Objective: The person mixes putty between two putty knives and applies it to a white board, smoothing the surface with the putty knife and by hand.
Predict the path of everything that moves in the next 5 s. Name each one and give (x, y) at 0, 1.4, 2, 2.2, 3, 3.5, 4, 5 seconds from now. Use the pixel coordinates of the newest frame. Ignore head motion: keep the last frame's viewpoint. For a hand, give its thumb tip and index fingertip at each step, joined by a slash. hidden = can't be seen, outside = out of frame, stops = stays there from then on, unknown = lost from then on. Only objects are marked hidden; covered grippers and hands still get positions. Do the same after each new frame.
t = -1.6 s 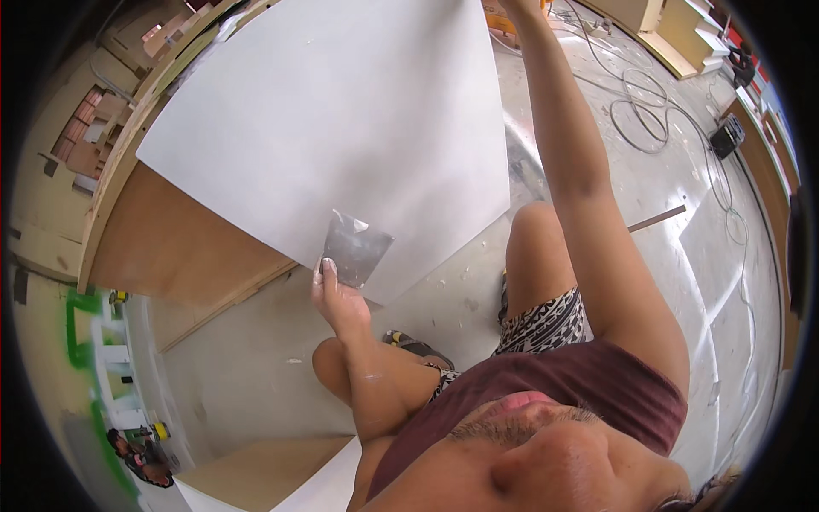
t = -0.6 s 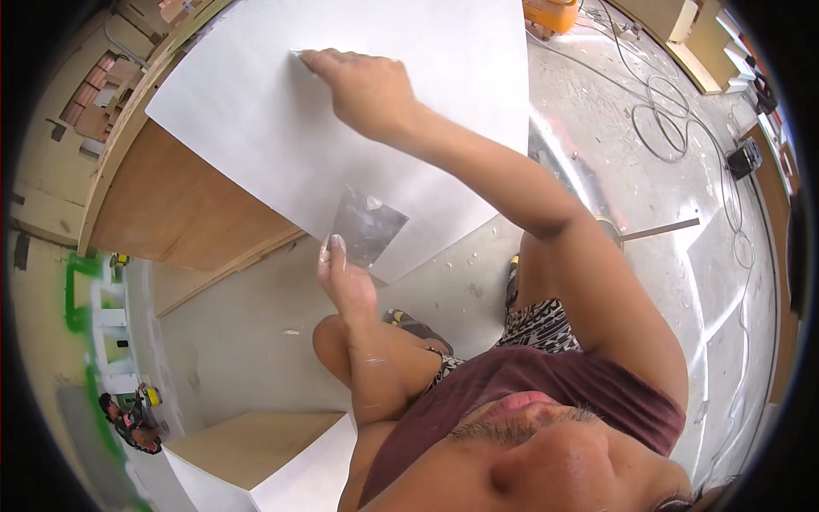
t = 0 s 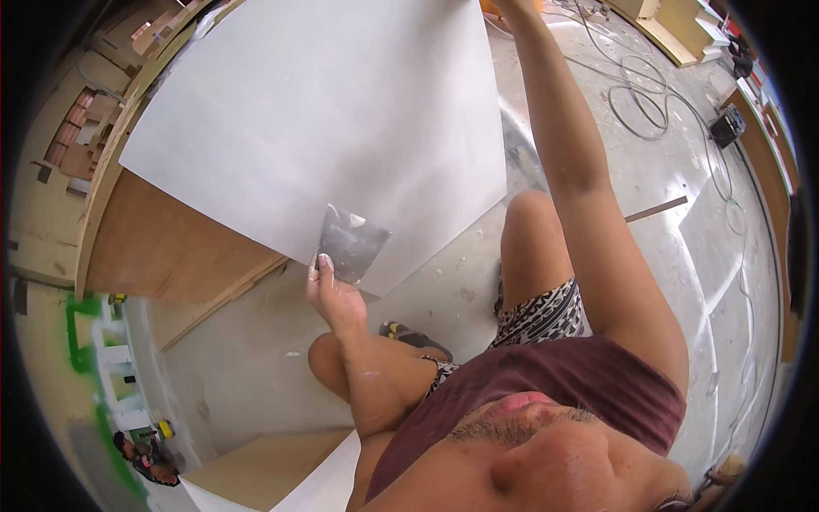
silver metal putty knife: (351, 244) (359, 242) (361, 242) (355, 245) (354, 248) (333, 244) (318, 249) (330, 250)
dark metal putty knife: hidden hidden (490, 16) (474, 14) (346, 78) (251, 157) (357, 239) hidden
left hand: (319, 257)/(324, 242) (328, 253)/(334, 240) (328, 251)/(333, 237) (323, 255)/(328, 239) (321, 260)/(328, 245) (303, 263)/(309, 249) (294, 266)/(294, 251) (300, 272)/(306, 250)
right hand: outside (389, 33)/(381, 13) outside outside outside (279, 159)/(266, 139) (350, 223)/(335, 214) outside

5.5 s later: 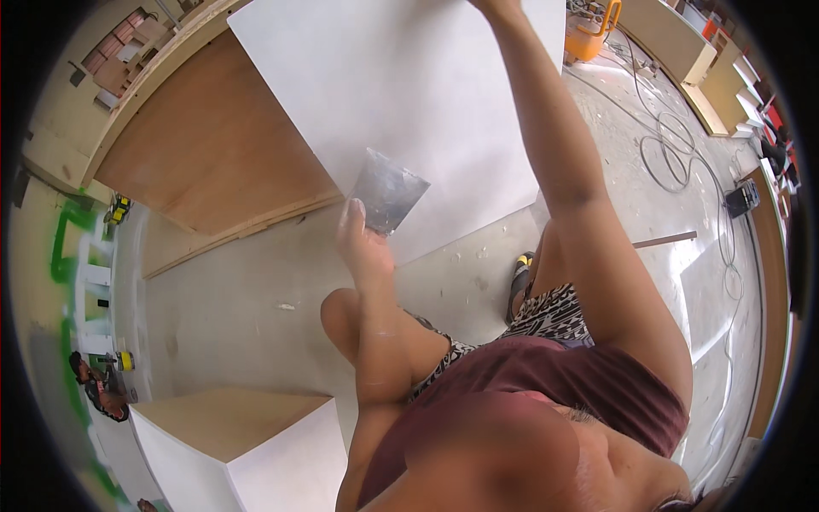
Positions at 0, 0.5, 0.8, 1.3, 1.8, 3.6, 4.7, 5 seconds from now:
right hand: outside outside outside (347, 11)/outside outside outside (436, 28)/(420, 7) outside

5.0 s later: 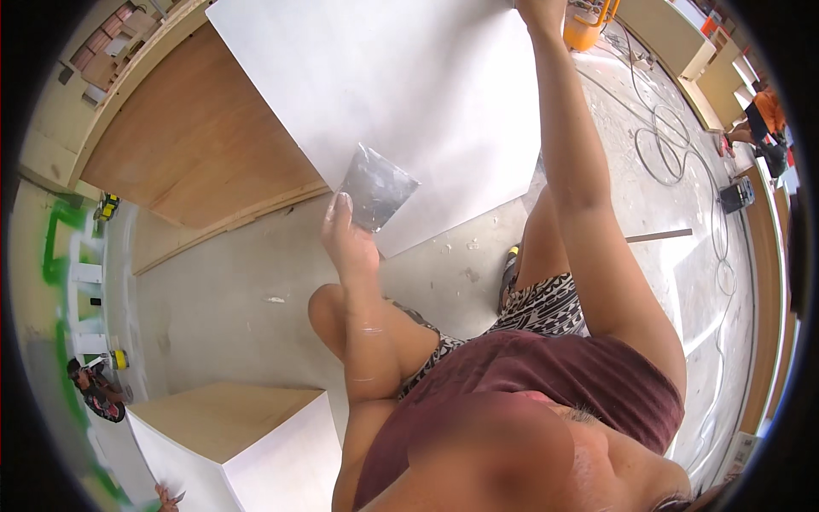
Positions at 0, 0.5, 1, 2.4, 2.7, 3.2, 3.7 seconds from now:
silver metal putty knife: (377, 188) (383, 185) (377, 187) (366, 179) (353, 180) (333, 182) (331, 185)
dark metal putty knife: hidden (351, 42) hidden (338, 91) (381, 140) (401, 143) hidden
left hand: (342, 195)/(350, 179) (344, 191)/(354, 179) (341, 194)/(351, 179) (334, 190)/(340, 177) (324, 191)/(329, 174) (310, 204)/(310, 184) (310, 202)/(312, 184)
right hand: outside (386, 46)/(367, 31) outside (365, 96)/(345, 79) (381, 144)/(372, 122) (397, 135)/(392, 124) (278, 11)/outside

